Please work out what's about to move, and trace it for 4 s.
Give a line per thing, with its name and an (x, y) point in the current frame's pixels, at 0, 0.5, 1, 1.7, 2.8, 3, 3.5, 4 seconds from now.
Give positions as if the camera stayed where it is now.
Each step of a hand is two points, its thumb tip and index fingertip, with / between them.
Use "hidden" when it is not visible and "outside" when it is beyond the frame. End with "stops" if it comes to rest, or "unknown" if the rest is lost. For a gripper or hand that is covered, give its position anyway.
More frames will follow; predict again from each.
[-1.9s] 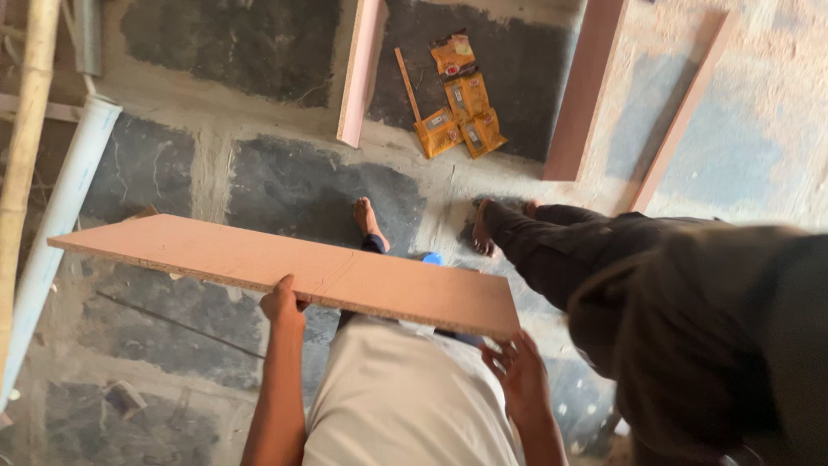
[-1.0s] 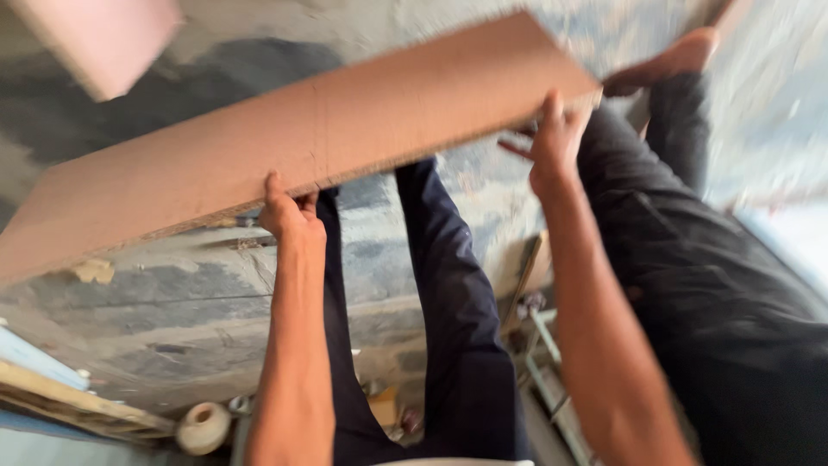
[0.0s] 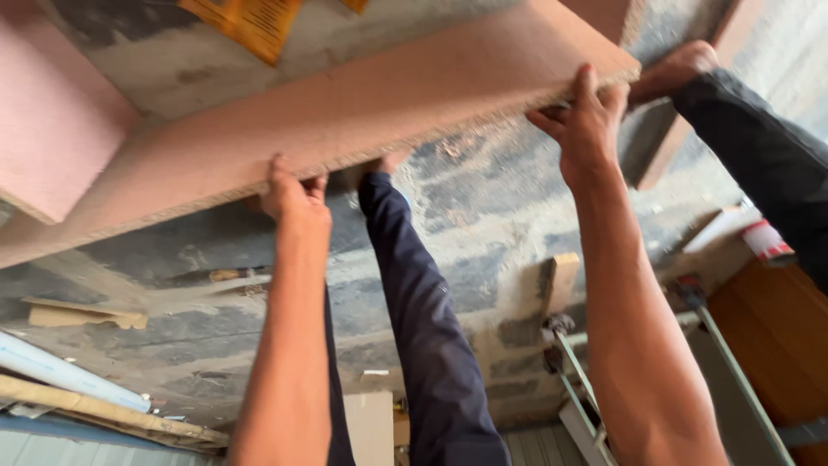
long particleboard panel with pencil lines: (330, 120) (351, 109) (371, 103) (370, 118) (343, 120) (363, 106) outside outside
left hand: (270, 145)/(263, 160) (300, 143)/(313, 149) (151, 212)/(97, 248) (107, 128)/(87, 123) (88, 144)/(73, 152) (73, 160)/(66, 177) (161, 191)/(57, 151) (379, 88)/outside
right hand: (590, 53)/(595, 62) (576, 54)/(569, 54) (397, 122)/(402, 117) (282, 163)/(292, 165) (252, 165)/(267, 154) (227, 157)/(247, 155) (290, 186)/(306, 148) (425, 226)/(409, 216)

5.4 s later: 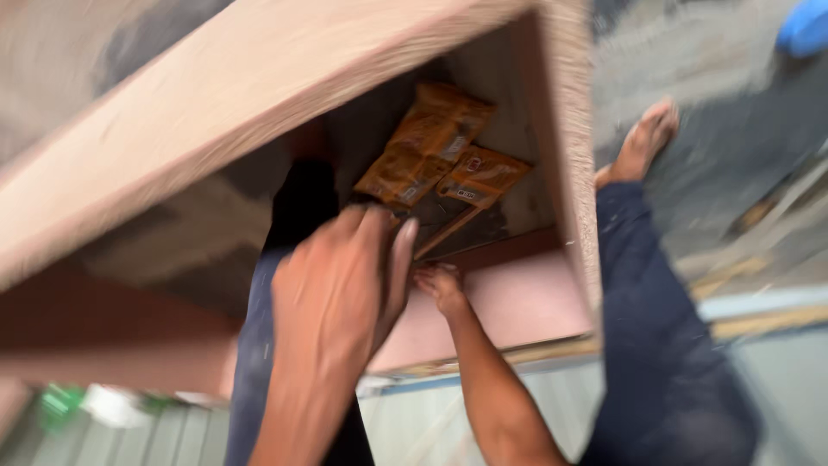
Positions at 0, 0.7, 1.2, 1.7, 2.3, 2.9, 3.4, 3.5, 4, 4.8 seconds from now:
ball-peen hammer with wooden handle: outside outside outside outside (777, 135) (664, 179) (621, 171) (616, 166) (614, 158) (591, 144)
steel nail: hidden hidden (572, 326) (749, 264) (655, 300) (633, 168) outside outside outside outside
left hand: (409, 223)/(379, 240) (371, 275)/(347, 258) (508, 286)/(515, 269) (685, 265)/(683, 248) (614, 304)/(617, 294) (557, 227)/(605, 183) outside outside outside outside
right hand: (422, 262)/(417, 255) (394, 214)/(393, 219) (529, 323)/(528, 318) outside (777, 150)/(827, 137) (663, 191)/(649, 195) (635, 204)/(613, 219) (631, 195)/(609, 215) (642, 201)/(608, 221) (633, 185)/(607, 209)

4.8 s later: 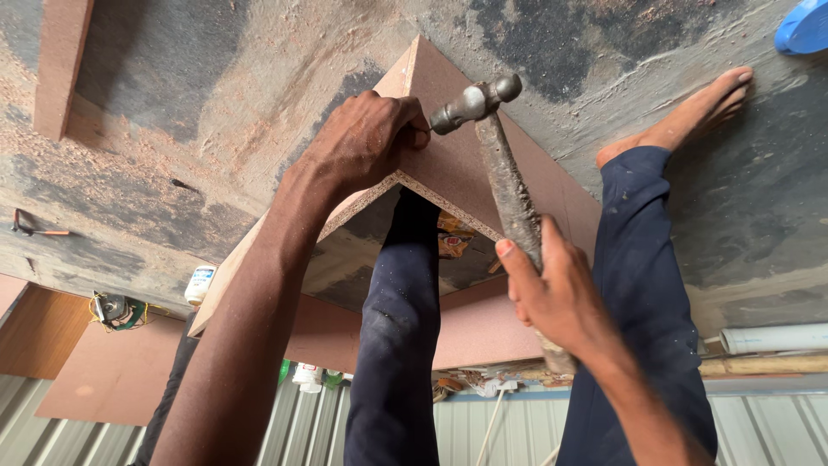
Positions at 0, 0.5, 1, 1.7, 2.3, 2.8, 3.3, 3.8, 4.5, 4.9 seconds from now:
ball-peen hammer with wooden handle: (514, 207) (536, 198) (537, 217) (520, 234) (529, 234) (554, 216) (538, 184) (542, 176) (536, 174) (533, 178)
left hand: (410, 135)/(415, 136) (412, 130)/(418, 132) (432, 175)/(420, 107) (416, 179)/(441, 117) (419, 184)/(444, 118) (417, 190)/(436, 119) (421, 189)/(446, 115) (434, 185)/(451, 113) (436, 179)/(449, 109) (431, 186)/(445, 117)
right hand: (506, 243)/(516, 252) (517, 238)/(523, 243) (511, 245)/(522, 253) (497, 256)/(511, 251) (510, 246)/(523, 250) (500, 264)/(558, 242) (532, 236)/(557, 191) stops

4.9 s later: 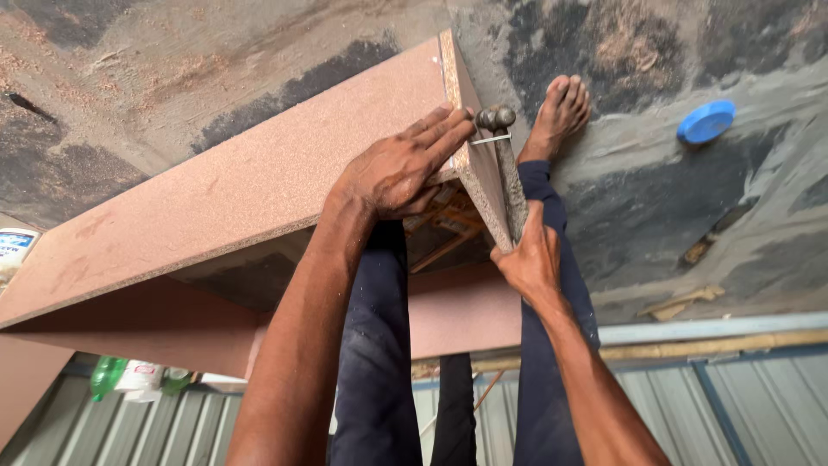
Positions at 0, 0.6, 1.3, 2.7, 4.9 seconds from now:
ball-peen hammer with wooden handle: (512, 192) (536, 187) (546, 274) (596, 218) (537, 257)
left hand: (429, 182)/(466, 118) (427, 172)/(473, 111) (427, 177)/(470, 111) (410, 181)/(455, 113) (482, 48)/(487, 46)
right hand: (498, 243)/(526, 209) (500, 235)/(527, 191) (552, 297)/(580, 277) (593, 247)/(576, 250) (548, 288)/(576, 262)

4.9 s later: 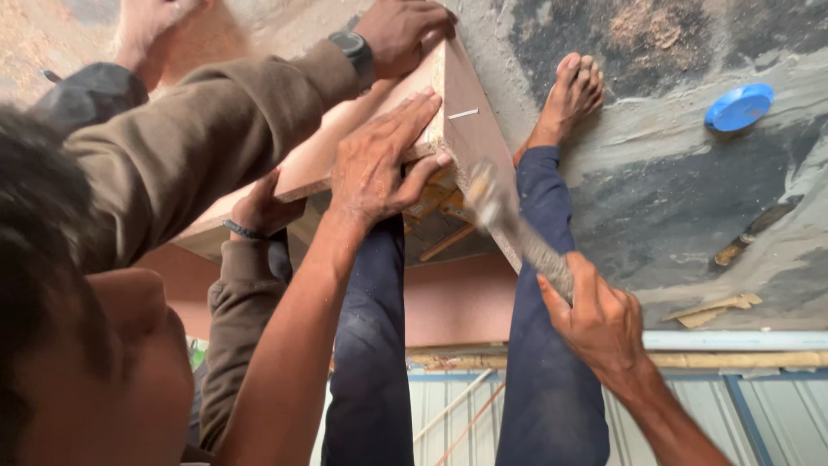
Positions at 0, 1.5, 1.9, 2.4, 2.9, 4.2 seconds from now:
ball-peen hammer with wooden handle: (533, 246) (530, 210) (517, 214) (529, 210) (645, 223) (720, 246)
left hand: (479, 23)/(485, 21) (443, 156)/(426, 106) (437, 156)/(425, 108) (427, 159)/(411, 112) (441, 170)/(414, 116) (464, 21)/(476, 22)
right hand: (543, 278)/(574, 253) (519, 246)/(519, 255) (502, 245)/(504, 248) (518, 246)/(515, 262) (609, 257)/(587, 263) (634, 254)/(606, 242)

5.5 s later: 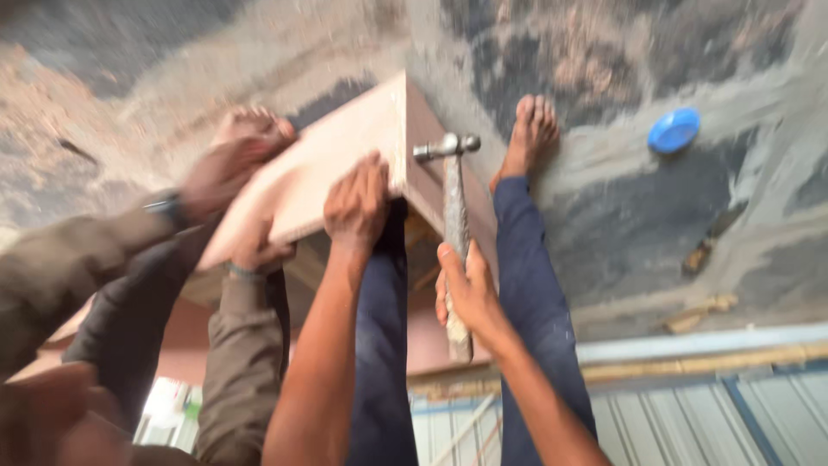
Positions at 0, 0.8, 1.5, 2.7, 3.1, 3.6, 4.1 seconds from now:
ball-peen hammer with wooden handle: (454, 233) (493, 218) (479, 168) (506, 133) (508, 121) (509, 183) (536, 177)
left hand: (383, 170)/(377, 166) (382, 241)/(400, 222) (403, 75)/(411, 82) (413, 76)/(417, 79) (414, 71)/(415, 79) (380, 116)/(386, 79) (380, 193)/(396, 134)
right hand: (445, 247)/(445, 257) (485, 217)/(479, 228) (475, 165)/(465, 179) (496, 138)/(496, 153) (496, 125)/(497, 128) (498, 182)/(495, 198) (529, 174)/(525, 192)

